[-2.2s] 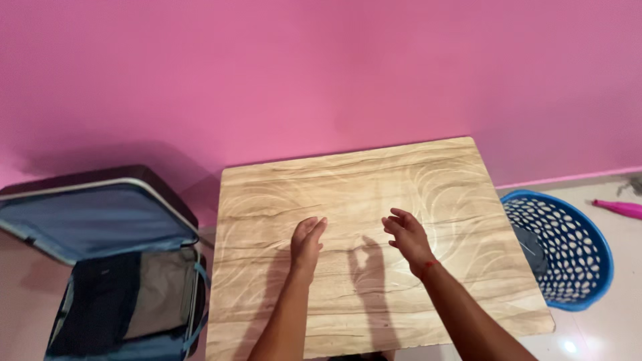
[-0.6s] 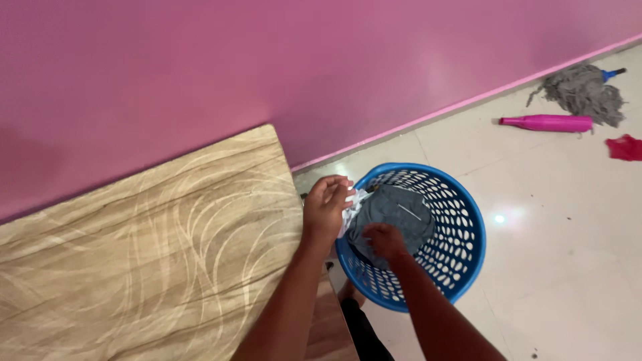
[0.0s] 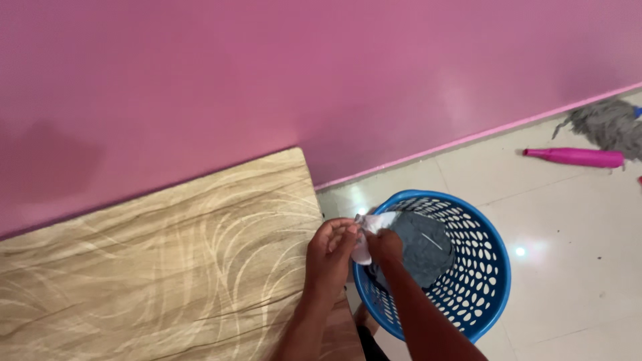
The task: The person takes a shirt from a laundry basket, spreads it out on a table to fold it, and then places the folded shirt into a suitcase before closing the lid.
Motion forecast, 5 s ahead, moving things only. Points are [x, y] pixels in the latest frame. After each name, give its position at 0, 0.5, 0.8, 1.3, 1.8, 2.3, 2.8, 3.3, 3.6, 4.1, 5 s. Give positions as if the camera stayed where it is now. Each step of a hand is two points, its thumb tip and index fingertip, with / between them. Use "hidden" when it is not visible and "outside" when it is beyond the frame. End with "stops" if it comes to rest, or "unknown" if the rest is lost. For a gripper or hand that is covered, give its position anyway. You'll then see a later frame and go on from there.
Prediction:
white floral shirt: [369, 231] [403, 349] hidden outside outside hidden hidden hidden hidden hidden hidden
left hand: [354, 228]/[354, 222] [333, 263]/[328, 241] [337, 342]/[305, 239] outside/[118, 284] outside outside outside outside unknown
right hand: [367, 232]/[374, 239] [491, 214]/[477, 206] unknown

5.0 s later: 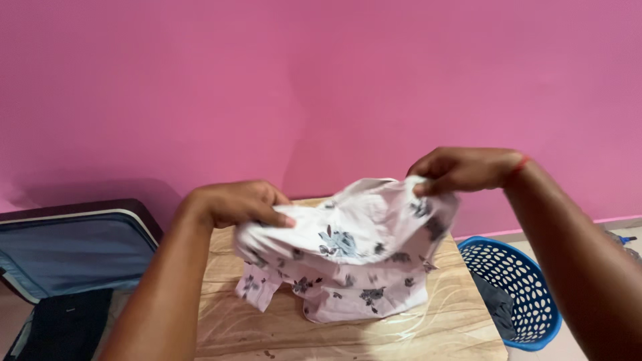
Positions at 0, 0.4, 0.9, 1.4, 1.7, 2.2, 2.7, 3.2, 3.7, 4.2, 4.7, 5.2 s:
white floral shirt: [346, 251] [346, 252] [353, 260] [340, 286] [323, 264] [323, 259] [322, 256] [328, 257] [335, 254] [333, 280] [326, 278] [333, 283]
left hand: [283, 226]/[285, 224] [287, 218]/[285, 213] [288, 207]/[278, 198] [289, 259]/[288, 252] [279, 224]/[276, 211] [307, 274]/[290, 240] [276, 274]/[268, 272] [291, 299]/[282, 298] [278, 279]/[282, 278] [294, 315]/[296, 314] [279, 332]/[279, 327] [285, 360]/[274, 340]
right hand: [418, 184]/[408, 185] [404, 181]/[398, 183] [401, 187]/[394, 187] [395, 229]/[392, 228] [369, 206]/[375, 185] [348, 268]/[364, 239] [414, 263]/[421, 247] [403, 290]/[414, 273] [422, 253]/[426, 255] [419, 278]/[425, 270] [454, 278]/[470, 271] [404, 316]/[413, 318]

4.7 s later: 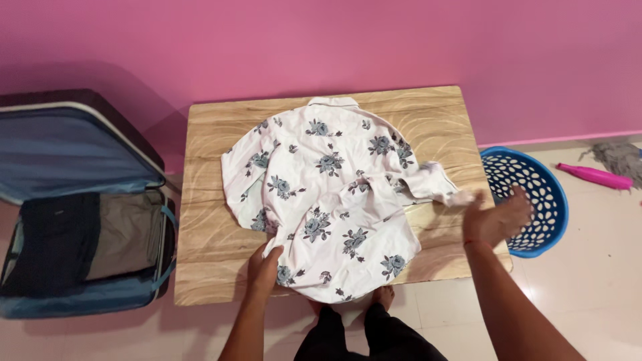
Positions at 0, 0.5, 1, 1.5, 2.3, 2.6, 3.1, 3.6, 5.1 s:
white floral shirt: [329, 199] [336, 203] [344, 209] [343, 202] [331, 196] [327, 184] [330, 177] [337, 185] [337, 173]
left hand: [280, 249]/[279, 244] [287, 275]/[275, 256] [286, 306]/[273, 309] [274, 299]/[263, 285] [292, 166]/[278, 147] [292, 162]/[272, 135] [309, 192]/[290, 161] [316, 185]/[291, 160] [317, 158]/[286, 113]
right hand: [462, 201]/[481, 194] [405, 236]/[414, 238] [435, 265]/[443, 254] [426, 260]/[428, 248] [343, 188]/[365, 149] [340, 177]/[364, 139] [346, 205]/[372, 167] [415, 162]/[424, 153] [408, 117]/[421, 128]

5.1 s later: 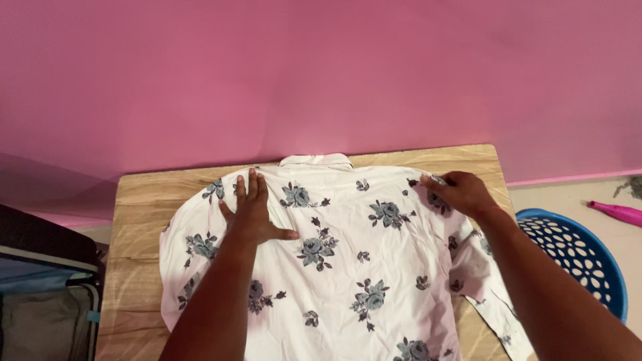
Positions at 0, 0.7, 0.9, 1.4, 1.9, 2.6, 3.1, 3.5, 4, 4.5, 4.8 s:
white floral shirt: [326, 263] [325, 268] [326, 276] [351, 325] [347, 340] [323, 343] [305, 350] [308, 355] [312, 354] [310, 344] [304, 349]
left hand: [297, 243]/[257, 175] [344, 266]/[329, 221] [380, 322]/[361, 269] [432, 234]/[428, 237] [375, 222]/[374, 224] [298, 209]/[325, 206] [283, 191]/[309, 200] [292, 183]/[316, 191] [296, 188]/[323, 201] [287, 194]/[315, 206] [271, 199]/[303, 207]
right hand: [424, 182]/[441, 192] [502, 277]/[513, 260] [544, 283]/[548, 267] [559, 213]/[543, 210] [467, 294]/[477, 263] outside outside outside outside outside outside

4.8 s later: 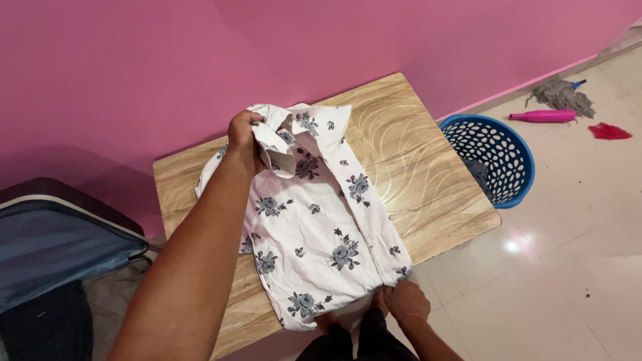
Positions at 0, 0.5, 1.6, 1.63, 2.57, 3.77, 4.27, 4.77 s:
white floral shirt: [309, 216] [307, 217] [302, 204] [303, 204] [292, 193] [290, 197] [297, 201] [299, 203]
left hand: [259, 114]/[278, 117] [275, 128]/[283, 134] [316, 164]/[314, 163] [314, 166]/[310, 165] [340, 134]/[329, 121] [302, 151]/[296, 151] [301, 164]/[294, 165] [310, 161]/[300, 154]
right hand: [384, 286]/[400, 291] [378, 286]/[395, 283] [380, 211]/[372, 202] [383, 216]/[376, 207] unknown

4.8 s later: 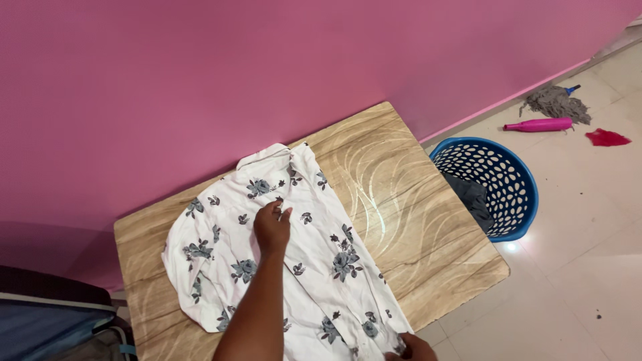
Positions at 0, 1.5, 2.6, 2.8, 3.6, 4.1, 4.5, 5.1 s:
white floral shirt: [281, 256] [269, 261] [263, 244] [265, 245] [265, 246] [272, 245] [276, 263] [277, 267]
left hand: [290, 210]/[279, 203] [294, 257]/[281, 217] [283, 248]/[276, 212] [282, 249]/[277, 213] [279, 223]/[269, 207] [321, 260]/[296, 236] [343, 293]/[300, 246] [346, 334]/[321, 284]
right hand: [384, 348]/[391, 336] [342, 252]/[347, 245] [287, 164]/[290, 163] [283, 176]/[293, 176] [296, 177]/[305, 171] [321, 224]/[330, 198] [353, 263]/[364, 241] [385, 332]/[393, 319]

